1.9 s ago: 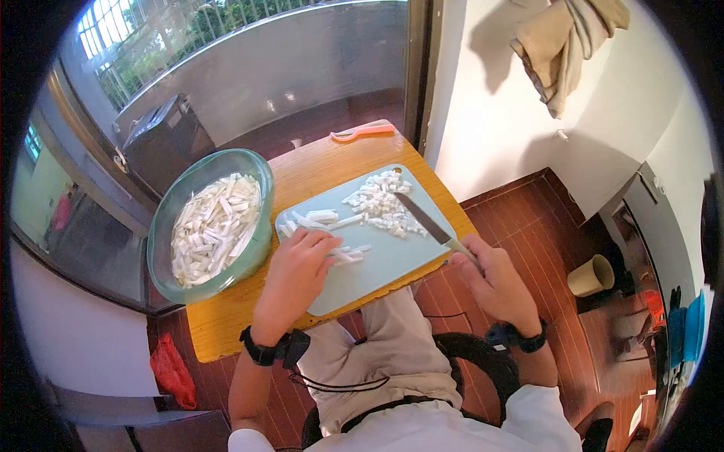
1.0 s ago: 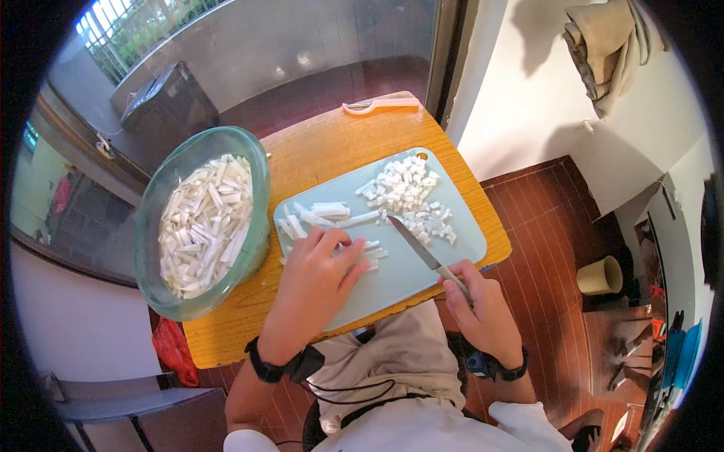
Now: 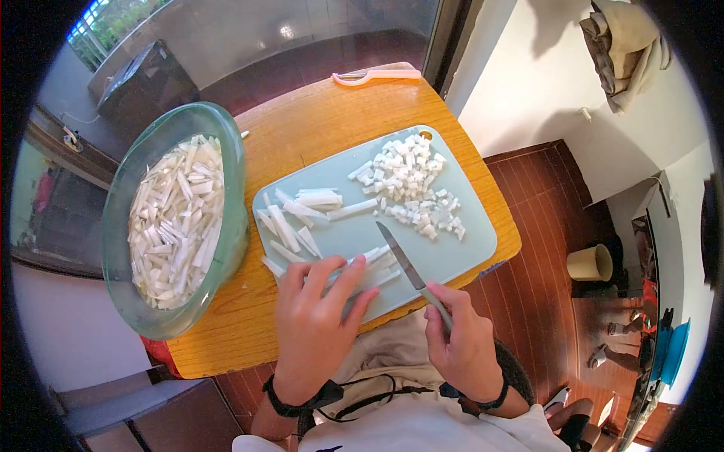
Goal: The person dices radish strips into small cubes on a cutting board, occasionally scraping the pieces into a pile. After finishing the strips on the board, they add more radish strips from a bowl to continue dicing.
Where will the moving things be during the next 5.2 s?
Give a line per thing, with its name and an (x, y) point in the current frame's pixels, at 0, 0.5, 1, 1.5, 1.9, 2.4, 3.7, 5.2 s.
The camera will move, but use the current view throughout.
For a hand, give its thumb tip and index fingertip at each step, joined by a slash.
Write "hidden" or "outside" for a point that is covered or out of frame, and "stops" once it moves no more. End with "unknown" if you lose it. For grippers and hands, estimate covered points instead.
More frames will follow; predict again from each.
small kitchen knife: (414, 278) (419, 273) (416, 279) (417, 278) (411, 280) (403, 277) (404, 281) (389, 270)
left hand: (366, 294)/(361, 262) (352, 303)/(337, 268) (363, 299)/(354, 263) (364, 287)/(362, 257) (368, 291)/(367, 260) (366, 289)/(366, 262) stops
right hand: (425, 316)/(431, 284) (432, 308)/(437, 279) (431, 313)/(430, 287) (431, 313)/(430, 287) (425, 315)/(424, 284) (413, 324)/(412, 287) (416, 321)/(412, 287) (402, 316)/(395, 276)

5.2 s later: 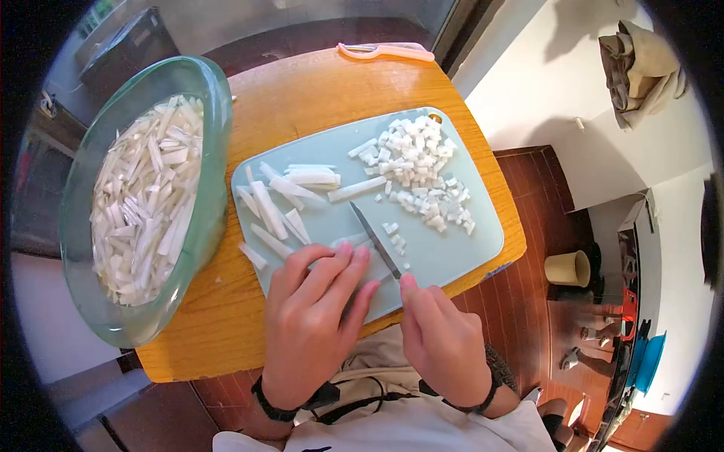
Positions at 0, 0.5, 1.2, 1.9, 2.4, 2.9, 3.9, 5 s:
small kitchen knife: (391, 266) (405, 279) (384, 269) (389, 283) (386, 279) (411, 254) (377, 283) (411, 301)
left hand: (361, 289)/(362, 252) (362, 286)/(360, 259) (361, 289)/(355, 261) (360, 289)/(353, 268) (361, 289)/(354, 270) (362, 291)/(352, 271) (359, 292)/(351, 276) (356, 291)/(346, 274)
right hand: (403, 317)/(400, 273) (415, 317)/(415, 283) (395, 300)/(398, 294) (400, 323)/(398, 291) (400, 314)/(395, 298) (421, 284)/(425, 268) (389, 329)/(386, 287) (417, 334)/(423, 313)

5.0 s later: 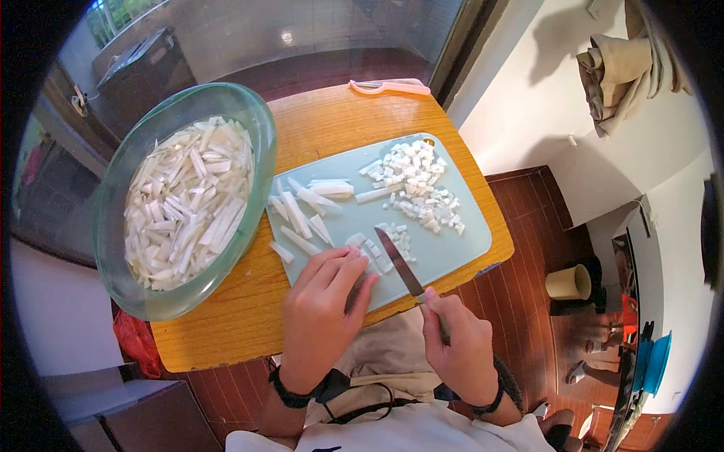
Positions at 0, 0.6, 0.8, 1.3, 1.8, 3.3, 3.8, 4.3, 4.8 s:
small kitchen knife: (413, 286) (386, 279) (385, 279) (379, 275) (379, 279) (377, 275) (374, 278) (393, 284) (378, 284)
bunch of white radish strips: (360, 259) (353, 267) (354, 267) (356, 267) (358, 271) (350, 269) stops
left hand: (368, 278)/(360, 262) (365, 284)/(354, 264) (365, 283)/(356, 262) (365, 284)/(358, 265) (360, 279)/(357, 267) (357, 284)/(347, 257) (351, 287)/(347, 272) (348, 287)/(344, 272) (349, 288)/(347, 278)
right hand: (419, 315)/(423, 295) (395, 311)/(394, 285) (396, 313)/(393, 286) (393, 309)/(389, 289) (395, 318)/(389, 290) (384, 305)/(386, 290) (389, 307)/(388, 297) (404, 314)/(403, 286) (392, 317)/(388, 289)

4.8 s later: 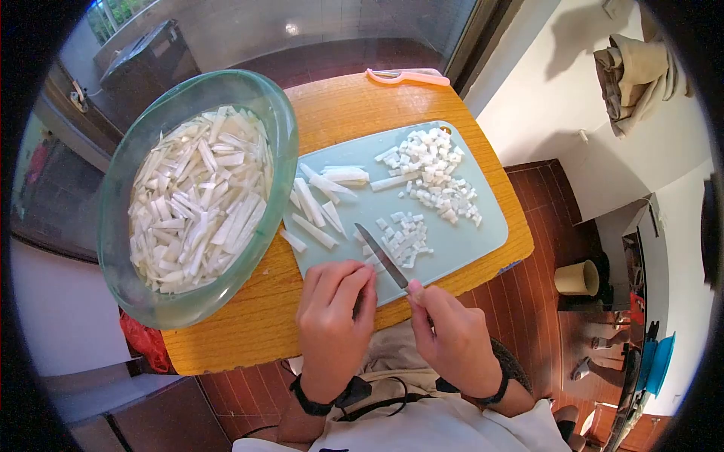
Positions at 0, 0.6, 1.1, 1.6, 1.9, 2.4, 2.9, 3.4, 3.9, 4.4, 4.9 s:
small kitchen knife: (398, 277) (395, 280) (393, 258) (391, 280) (387, 276) (395, 283) (389, 284) (393, 310) (432, 278) (421, 283) (445, 233)
left hand: (369, 282)/(367, 272) (368, 282)/(369, 272) (366, 284)/(367, 270) (370, 286)/(367, 276) (369, 286)/(366, 276) (360, 282)/(356, 275) (353, 279)/(350, 271) (342, 283)/(340, 269) (343, 284)/(341, 264) (349, 283)/(347, 263) (352, 284)/(350, 266)
right hand: (412, 310)/(408, 282) (409, 319)/(405, 286) (404, 283)/(409, 277) (403, 307)/(407, 303) (399, 302)/(400, 298) (405, 314)/(405, 291) (401, 311)/(404, 304) (407, 335)/(412, 330) (445, 308)/(448, 287) (439, 298)/(444, 289) (466, 248)/(471, 242)

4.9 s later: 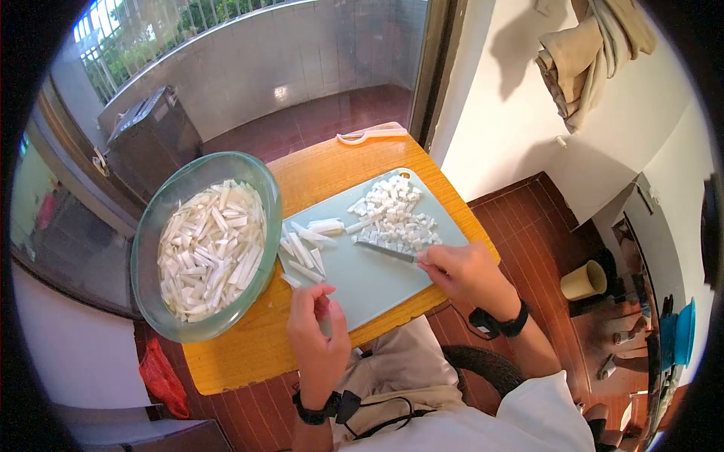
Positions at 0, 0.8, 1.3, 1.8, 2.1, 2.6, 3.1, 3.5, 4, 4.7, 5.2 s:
small kitchen knife: (405, 258) (432, 266) (429, 233) (451, 238) (429, 225) (431, 236) (423, 229) (414, 231) (413, 227) (416, 212) (420, 221)
bunch of white radish strips: (302, 253) (302, 253) (302, 253) (302, 253) (302, 253) (302, 253) (302, 253) (302, 253) (302, 253) (302, 253) (312, 269)
left hand: (333, 304)/(330, 291) (334, 304)/(333, 291) (334, 300)/(334, 289) (369, 306)/(371, 295) (373, 306)/(370, 299) (372, 304)/(363, 304) (370, 308)/(359, 302) (371, 307)/(360, 304) (372, 307)/(361, 308) (334, 304)/(332, 277) (301, 305)/(311, 273)
right hand: (425, 267)/(428, 262) (448, 271)/(455, 265) (445, 232)/(452, 222) (467, 234)/(470, 225) (447, 217)/(448, 210) (446, 233)/(449, 225) (441, 230)/(443, 219) (433, 232)/(438, 221) (431, 227)/(437, 215) (422, 233)/(431, 212) (407, 243)/(416, 226)

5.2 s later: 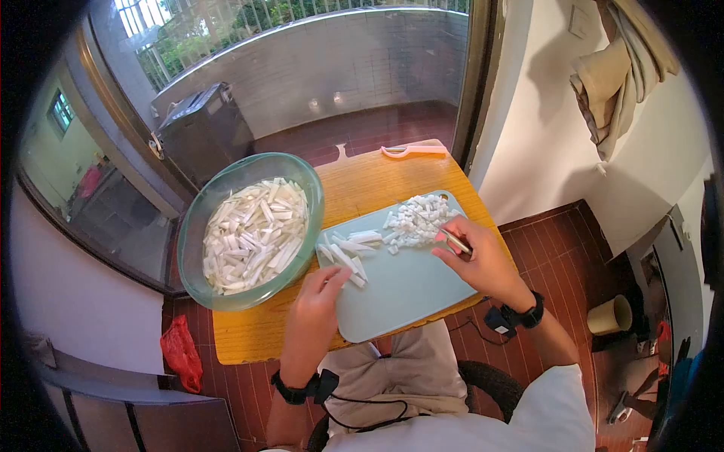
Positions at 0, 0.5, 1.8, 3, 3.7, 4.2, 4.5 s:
small kitchen knife: (447, 234) (468, 237) (439, 267) (437, 267) (436, 268) (438, 270) (442, 261)
bunch of white radish strips: (345, 267) (350, 267) (376, 281) stops
left hand: (330, 296)/(343, 269) (348, 294)/(367, 271) (371, 292)/(382, 272) (379, 298)/(374, 281) (371, 285)/(375, 274) (377, 296)/(371, 278) (377, 298)/(376, 277)
right hand: (433, 252)/(443, 238) (459, 267)/(468, 258) (459, 279)/(454, 269) (451, 276)/(453, 272) stops

